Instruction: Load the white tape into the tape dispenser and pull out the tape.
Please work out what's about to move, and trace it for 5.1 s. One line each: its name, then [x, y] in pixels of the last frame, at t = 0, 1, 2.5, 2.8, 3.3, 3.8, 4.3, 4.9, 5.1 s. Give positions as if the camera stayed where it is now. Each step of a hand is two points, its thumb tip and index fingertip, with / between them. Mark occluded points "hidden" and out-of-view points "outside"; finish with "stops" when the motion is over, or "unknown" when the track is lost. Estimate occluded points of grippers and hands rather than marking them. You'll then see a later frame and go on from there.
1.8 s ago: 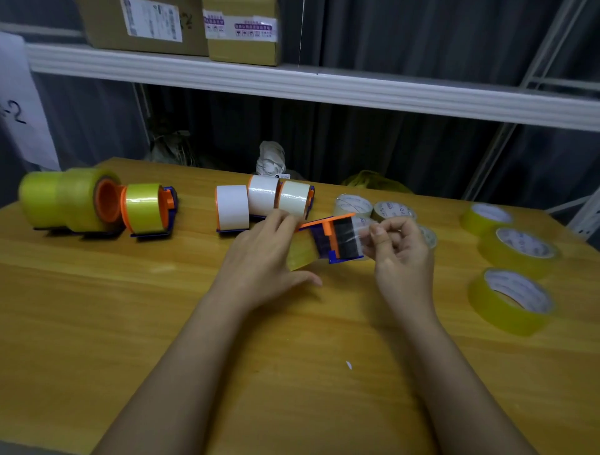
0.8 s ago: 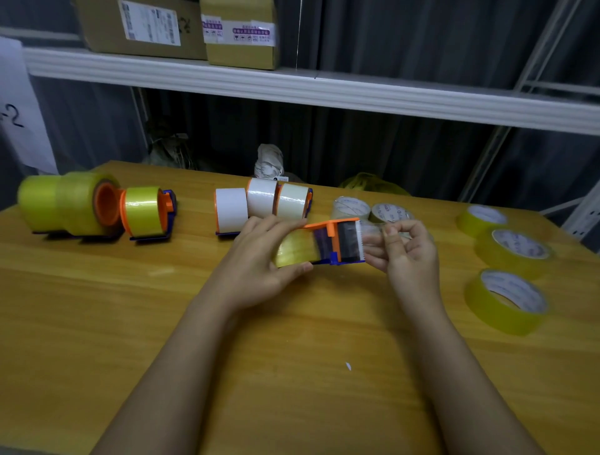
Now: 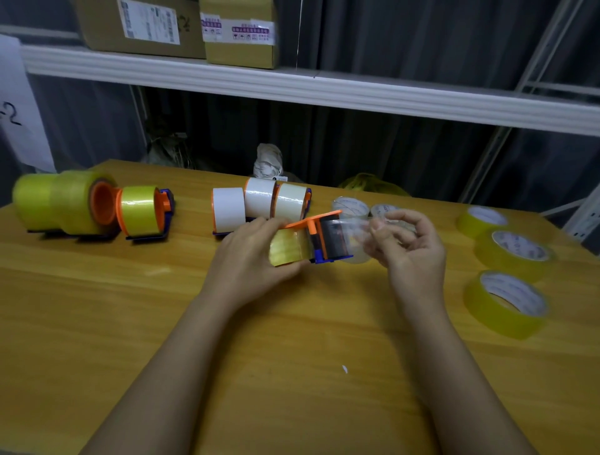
tape dispenser with translucent yellow roll: [302, 242] [299, 239] [300, 235] [302, 236] [303, 238] [309, 237] [307, 234] [303, 230] [299, 227]
left hand: [309, 260]/[291, 222] [301, 257]/[287, 222] [306, 250]/[291, 215] [309, 252]/[295, 216] [311, 254]/[298, 218] [319, 257]/[306, 218] [321, 256]/[306, 216] [318, 235]/[295, 208] [304, 219]/[290, 207]
right hand: [374, 221]/[384, 214] [350, 227]/[348, 222] [366, 222]/[353, 217] [362, 221]/[352, 214] [359, 223]/[348, 220] [350, 225]/[348, 197] [363, 219]/[349, 197] [331, 230]/[323, 205] [308, 244]/[330, 202]

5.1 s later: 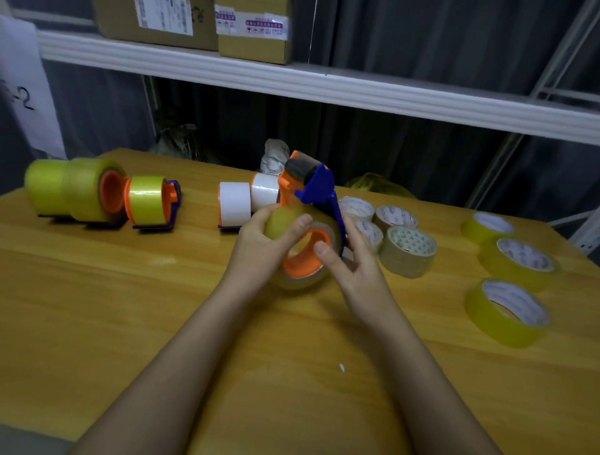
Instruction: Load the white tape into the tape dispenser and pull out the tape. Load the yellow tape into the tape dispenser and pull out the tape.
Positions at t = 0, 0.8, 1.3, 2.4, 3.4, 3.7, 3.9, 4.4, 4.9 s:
tape dispenser with translucent yellow roll: [303, 225] [223, 172] [165, 173] [196, 196] stops
orange and blue tape dispenser: [226, 211] [220, 207] [218, 205] [237, 186] [301, 234] [303, 258] [300, 263] [303, 268] [303, 267]
white tape roll: [235, 204] [234, 202] [234, 202] [249, 195] [296, 215] [293, 239] [292, 245] [298, 252] [301, 251]
left hand: [308, 218]/[295, 205] [208, 179]/[216, 165] [155, 138]/[161, 142] [186, 161]/[173, 173] [273, 166]/[293, 179] [283, 186]/[296, 208] [275, 195]/[293, 205] [283, 243]/[290, 208] [276, 247]/[289, 208]
right hand: [311, 243]/[335, 202] [213, 176]/[223, 168] [225, 210]/[232, 159] [235, 219]/[242, 162] [287, 241]/[308, 181] [308, 251]/[312, 205] [302, 257]/[312, 219] [304, 266]/[318, 223] [305, 260]/[317, 221]

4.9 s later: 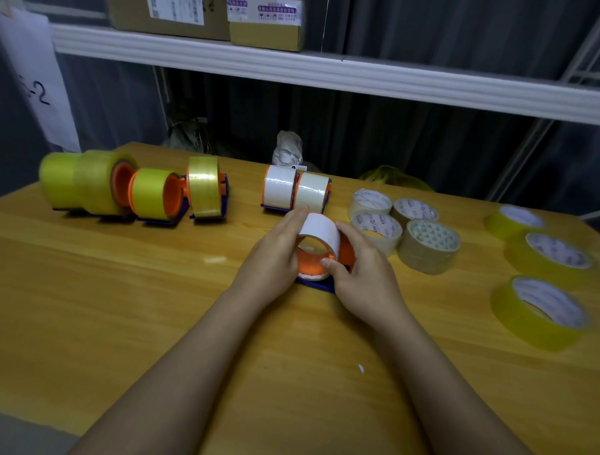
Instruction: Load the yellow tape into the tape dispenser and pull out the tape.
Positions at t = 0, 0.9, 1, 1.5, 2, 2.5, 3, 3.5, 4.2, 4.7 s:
orange and blue tape dispenser: [319, 263] [320, 257] [321, 257] [318, 256] [319, 254] [334, 214] [337, 203] [333, 198] [317, 195] [323, 199]
white tape roll: [317, 246] [314, 240] [318, 240] [312, 239] [315, 241] [325, 252] [345, 250] [339, 246] [380, 252] [370, 258]
left hand: [291, 241]/[304, 201] [295, 229]/[293, 196] [298, 236]/[296, 200] [282, 233]/[298, 200] [300, 238]/[302, 205] [310, 208]/[330, 219] [328, 222]/[350, 224] [301, 211]/[323, 232] [290, 196]/[300, 226] [304, 205]/[316, 235]
right hand: [321, 255]/[334, 214] [326, 249]/[337, 219] [327, 250]/[337, 219] [322, 252]/[336, 216] [332, 249]/[341, 214] [355, 234]/[341, 207] [338, 225]/[343, 212] [325, 232]/[344, 212] [355, 258]/[391, 194] [339, 274]/[376, 211]

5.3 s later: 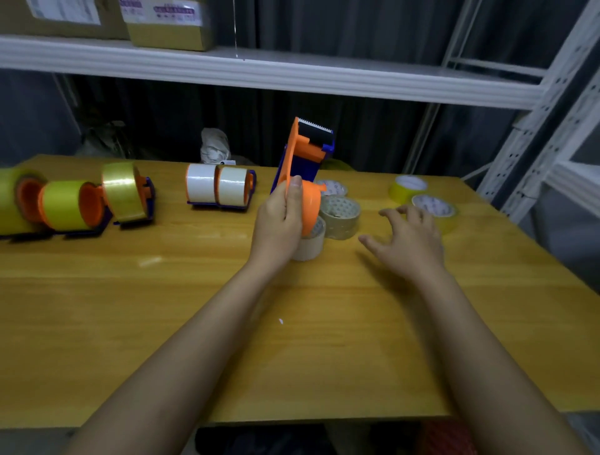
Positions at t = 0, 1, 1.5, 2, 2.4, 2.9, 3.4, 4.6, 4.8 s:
orange and blue tape dispenser: [304, 176] [292, 168] [232, 179] [235, 187] [247, 185] [250, 185] [245, 186] [235, 195] [230, 192]
yellow tape roll: hidden [343, 198] [252, 214] [247, 219] [243, 223] [240, 222] [231, 224] [230, 232] [229, 230]
left hand: [296, 178]/[306, 205] [277, 168]/[292, 197] [226, 186]/[245, 209] [213, 193]/[239, 207] [234, 197]/[257, 216] [235, 200]/[246, 193] [237, 202]/[253, 213] [235, 213]/[246, 233] [229, 209]/[239, 233]
right hand: [363, 230]/[382, 209] [338, 171]/[345, 165] [263, 199]/[270, 180] [249, 218]/[266, 183] [243, 213]/[256, 191] [230, 225]/[262, 183] [244, 217]/[252, 192] [260, 217]/[255, 209] [260, 221]/[255, 209]

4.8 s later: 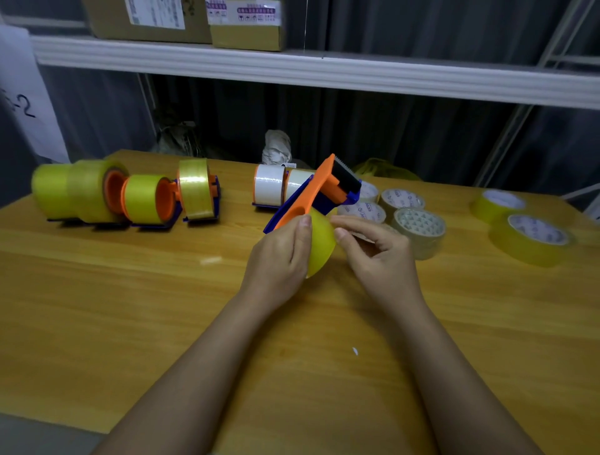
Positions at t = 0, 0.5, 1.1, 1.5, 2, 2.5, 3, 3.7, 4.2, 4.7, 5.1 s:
orange and blue tape dispenser: [311, 198] [309, 202] [306, 206] [311, 208] [315, 211] [315, 208] [312, 210] [318, 216] stops
yellow tape roll: [317, 242] [314, 244] [312, 247] [316, 249] [318, 251] [316, 250] [314, 251] [321, 257] [325, 260] [324, 261] [319, 259]
left hand: [308, 217]/[316, 244] [305, 218]/[307, 248] [303, 224]/[310, 248] [309, 224]/[312, 252] [313, 228]/[314, 256] [311, 225]/[314, 253] [306, 223]/[310, 254] [319, 230]/[321, 258] [321, 236]/[321, 261] [322, 237]/[325, 258] [318, 233]/[321, 255]
right hand: [337, 232]/[333, 218] [335, 238]/[330, 225] [329, 242]/[325, 228] [335, 237]/[327, 231] [338, 238]/[328, 232] [339, 235]/[330, 230] [332, 238]/[326, 233] [338, 232]/[329, 232] [341, 229]/[332, 230] [336, 235]/[328, 236] [327, 236]/[323, 232]

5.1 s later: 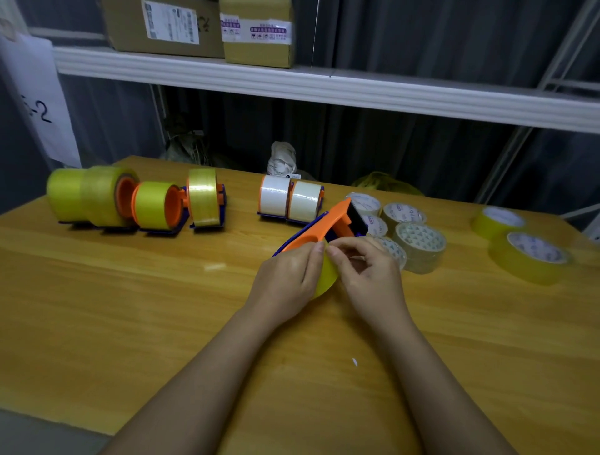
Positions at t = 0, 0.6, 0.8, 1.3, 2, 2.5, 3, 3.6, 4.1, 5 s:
orange and blue tape dispenser: [321, 230] [328, 236] [329, 233] [338, 226] [335, 224] [332, 243] [334, 241] [330, 240] [333, 239] [335, 240]
left hand: [322, 245]/[324, 266] [329, 248]/[325, 274] [330, 248]/[327, 271] [338, 254]/[350, 254] [344, 255]/[348, 249] [341, 246]/[328, 262] [335, 250]/[323, 262] [334, 250]/[312, 267] [323, 245]/[316, 259] [331, 244]/[313, 252]
right hand: [331, 247]/[327, 244] [352, 242]/[343, 246] [350, 242]/[342, 246] [353, 240]/[345, 242] [350, 239]/[343, 241] [363, 238]/[353, 239] [368, 236]/[362, 238] [368, 237]/[363, 239] [380, 233]/[373, 235] [382, 234]/[375, 237]

